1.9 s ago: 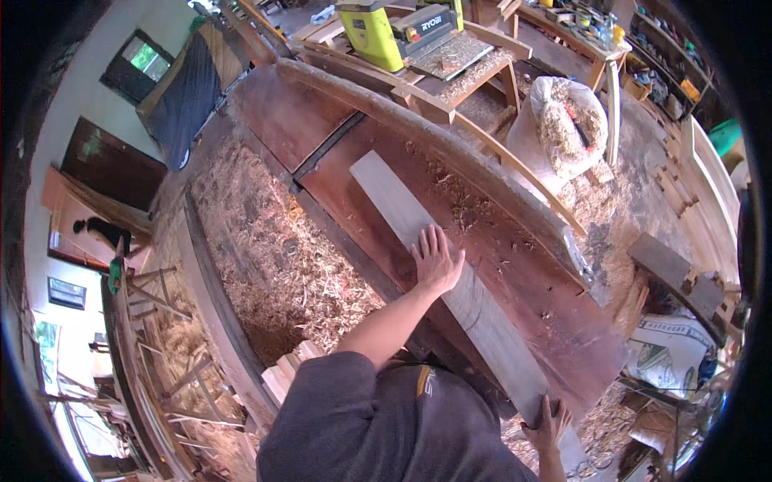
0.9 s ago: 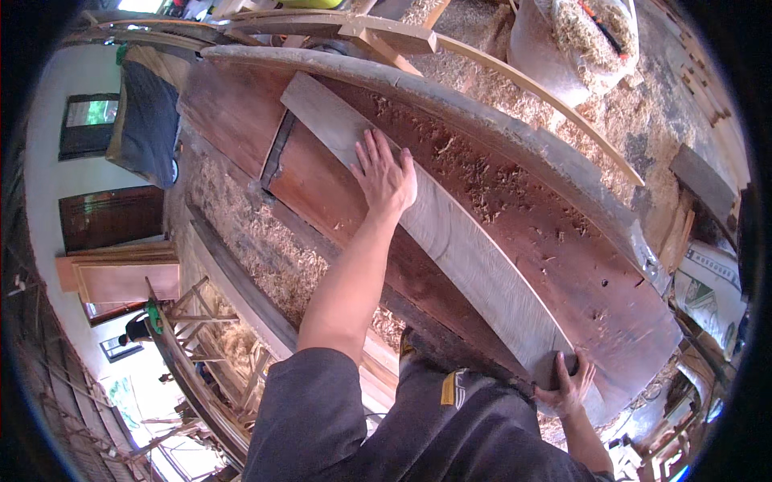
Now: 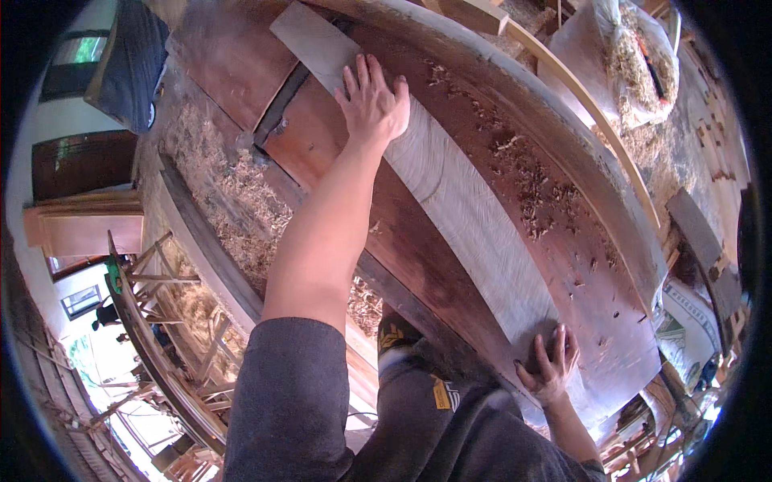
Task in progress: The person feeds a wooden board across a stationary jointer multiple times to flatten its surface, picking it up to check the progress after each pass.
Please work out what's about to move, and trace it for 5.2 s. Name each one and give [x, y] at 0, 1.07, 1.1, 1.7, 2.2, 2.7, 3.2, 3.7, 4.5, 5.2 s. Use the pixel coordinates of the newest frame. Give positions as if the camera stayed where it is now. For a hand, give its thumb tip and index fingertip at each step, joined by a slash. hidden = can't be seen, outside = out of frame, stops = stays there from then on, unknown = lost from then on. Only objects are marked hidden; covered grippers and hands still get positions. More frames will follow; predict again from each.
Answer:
long pale wooden board: [437, 175] [388, 123] [380, 118] [304, 83] [289, 81] [283, 75] [276, 70] [268, 66] [234, 41] [255, 123]
left hand: [401, 79]/[368, 57] [376, 61]/[328, 45] [372, 54]/[324, 39] [356, 91]/[328, 73] [369, 197]/[332, 172] [371, 199]/[335, 173] [372, 199]/[337, 173] [373, 199]/[338, 173] [374, 199]/[344, 172] [302, 184]/[303, 167]
right hand: [521, 366]/[539, 340] [490, 301]/[499, 260] [492, 298]/[500, 257] [403, 191]/[394, 150] [365, 149]/[356, 115] [337, 123]/[331, 94] [314, 104]/[310, 78] [296, 88]/[294, 63] [257, 59]/[254, 34] [414, 216]/[394, 210]

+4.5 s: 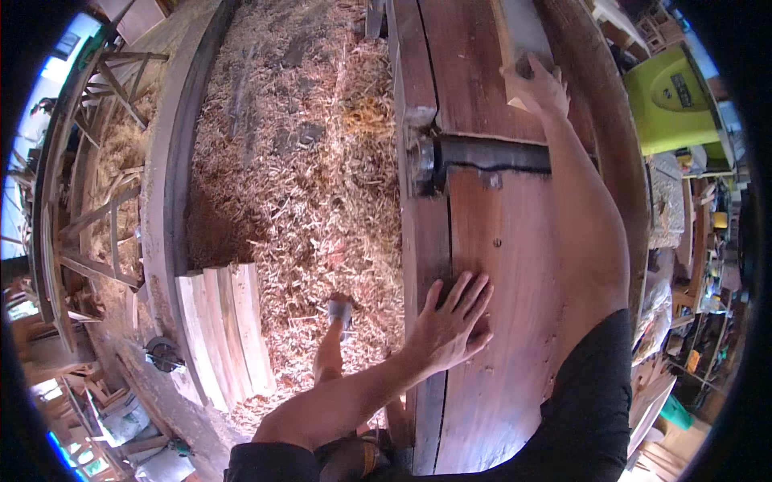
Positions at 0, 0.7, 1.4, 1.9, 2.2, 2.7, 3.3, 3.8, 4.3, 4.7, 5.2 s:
long pale wooden board: [521, 30] [531, 187] [382, 459] [134, 360] [168, 385] [27, 280] [526, 405] outside [479, 453] [513, 441] [525, 423]
left hand: [490, 334]/[488, 286] [463, 268]/[461, 236] [244, 421]/[318, 278] [52, 339]/[55, 295] [71, 363]/[66, 332] [119, 376]/[95, 333] outside/[241, 473] outside outside/[498, 473] [536, 437]/[550, 417] [557, 412]/[567, 390]
right hand: [513, 71]/[534, 51] [542, 403]/[518, 375] outside [531, 265]/[561, 240] [551, 306]/[579, 296] [522, 376]/[557, 366] outside outside outside outside outside

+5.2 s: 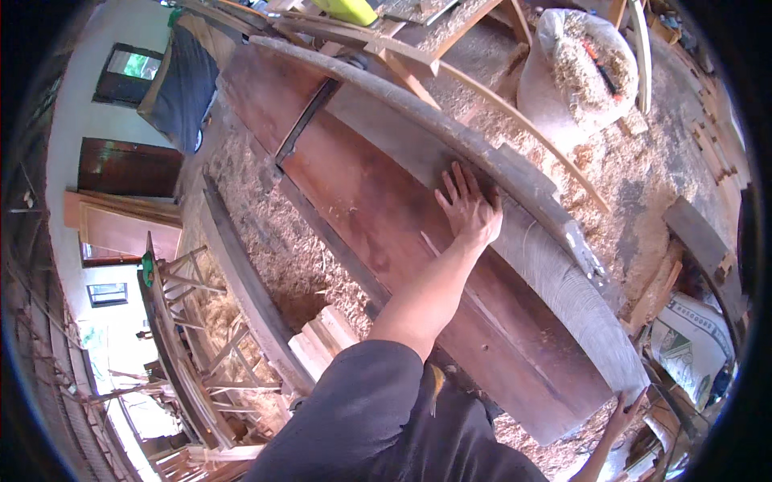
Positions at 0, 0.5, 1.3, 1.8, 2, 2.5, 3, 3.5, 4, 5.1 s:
long pale wooden board: [513, 231] [486, 207] [481, 196] [473, 187] [465, 181] [435, 159] [419, 142] [402, 124] [388, 122] [347, 97]
left hand: [494, 188]/[462, 164] [458, 157]/[424, 135] [451, 143]/[418, 123] [439, 136]/[407, 117] [434, 132]/[403, 113] [421, 120]/[389, 104] [402, 105]/[372, 90] [378, 89]/[360, 80] [359, 93]/[354, 91] [389, 110]/[384, 101]
right hand: [627, 394]/[647, 387] [617, 380]/[636, 368] [617, 373]/[637, 360] [581, 345]/[603, 321] [548, 304]/[559, 278] [502, 240]/[505, 218] [481, 213]/[481, 192] [455, 184]/[453, 164] [424, 158]/[420, 140] [394, 137]/[386, 117]

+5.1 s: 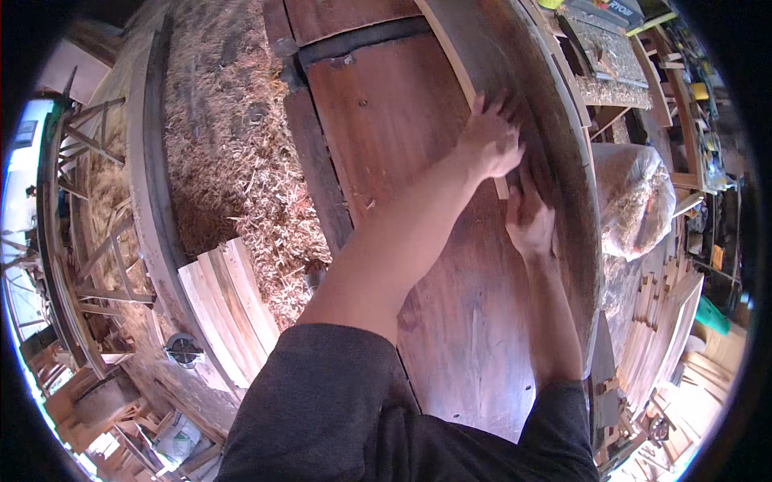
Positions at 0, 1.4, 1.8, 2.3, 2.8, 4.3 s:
long pale wooden board: [489, 72] [443, 5] outside outside [373, 76] [519, 303]
left hand: [525, 141]/[518, 117] [370, 211]/[347, 172] [390, 214]/[367, 174] [396, 209]/[374, 169] [360, 174]/[344, 145] [544, 258]/[543, 218]
right hand: [515, 185]/[526, 156] [438, 4]/outside outside outside [422, 321]/[443, 274] [494, 438]/[526, 426]

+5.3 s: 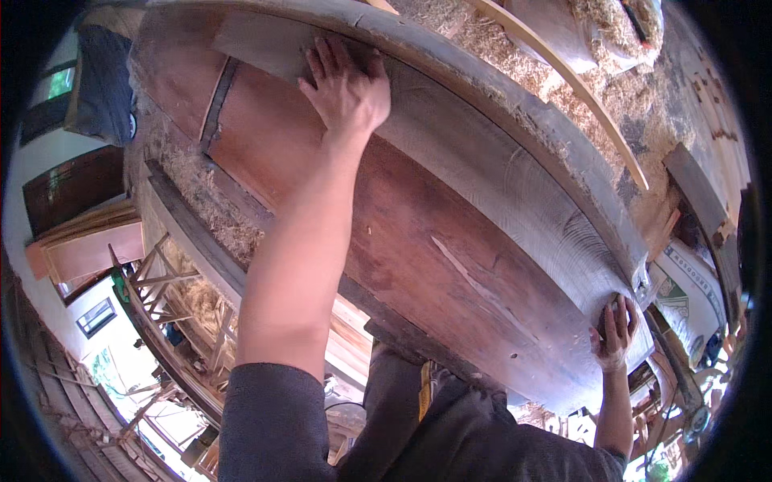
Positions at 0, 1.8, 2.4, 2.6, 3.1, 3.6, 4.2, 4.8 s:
long pale wooden board: [452, 139] [337, 61] [292, 48] [278, 45] [272, 30] [272, 40] [261, 29] [249, 30]
left hand: [375, 55]/[329, 36] [260, 9]/[236, 6] [230, 4]/[215, 5] [218, 4]/[205, 9] [272, 12]/[248, 6] [251, 10]/[233, 5] [225, 8]/[219, 6] [294, 205]/[287, 179]
right hand: [594, 327]/[611, 306] [533, 233]/[532, 199] [467, 174]/[468, 140] [431, 144]/[433, 115] [285, 56]/[279, 36] [327, 73]/[321, 53] [268, 47]/[261, 35] [243, 35]/[250, 21]

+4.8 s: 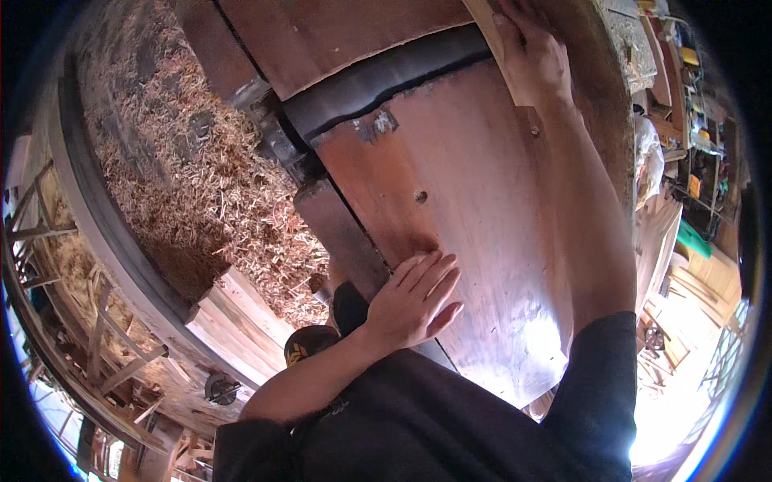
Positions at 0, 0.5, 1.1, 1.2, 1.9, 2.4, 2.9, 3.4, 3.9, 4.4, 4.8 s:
long pale wooden board: [507, 24] outside outside outside [168, 126] [312, 403] [464, 405] [468, 355] [431, 343] [480, 381] [514, 356]
left hand: [456, 307]/[457, 273] [461, 303]/[461, 272] [472, 305]/[468, 268] [462, 302]/[461, 271] [256, 319]/[264, 307] [245, 379]/[300, 318] [452, 424]/[473, 406] [503, 388]/[500, 372] [563, 190]/[539, 160] [494, 379]/[505, 363] [534, 352]/[540, 329]
right hand: [505, 25]/[508, 11] outside outside outside [383, 347]/[302, 306] [401, 466]/[406, 431] [455, 467]/[479, 450] [477, 425]/[504, 417] [470, 411]/[499, 403] [483, 417]/[511, 407] [501, 404]/[529, 394]

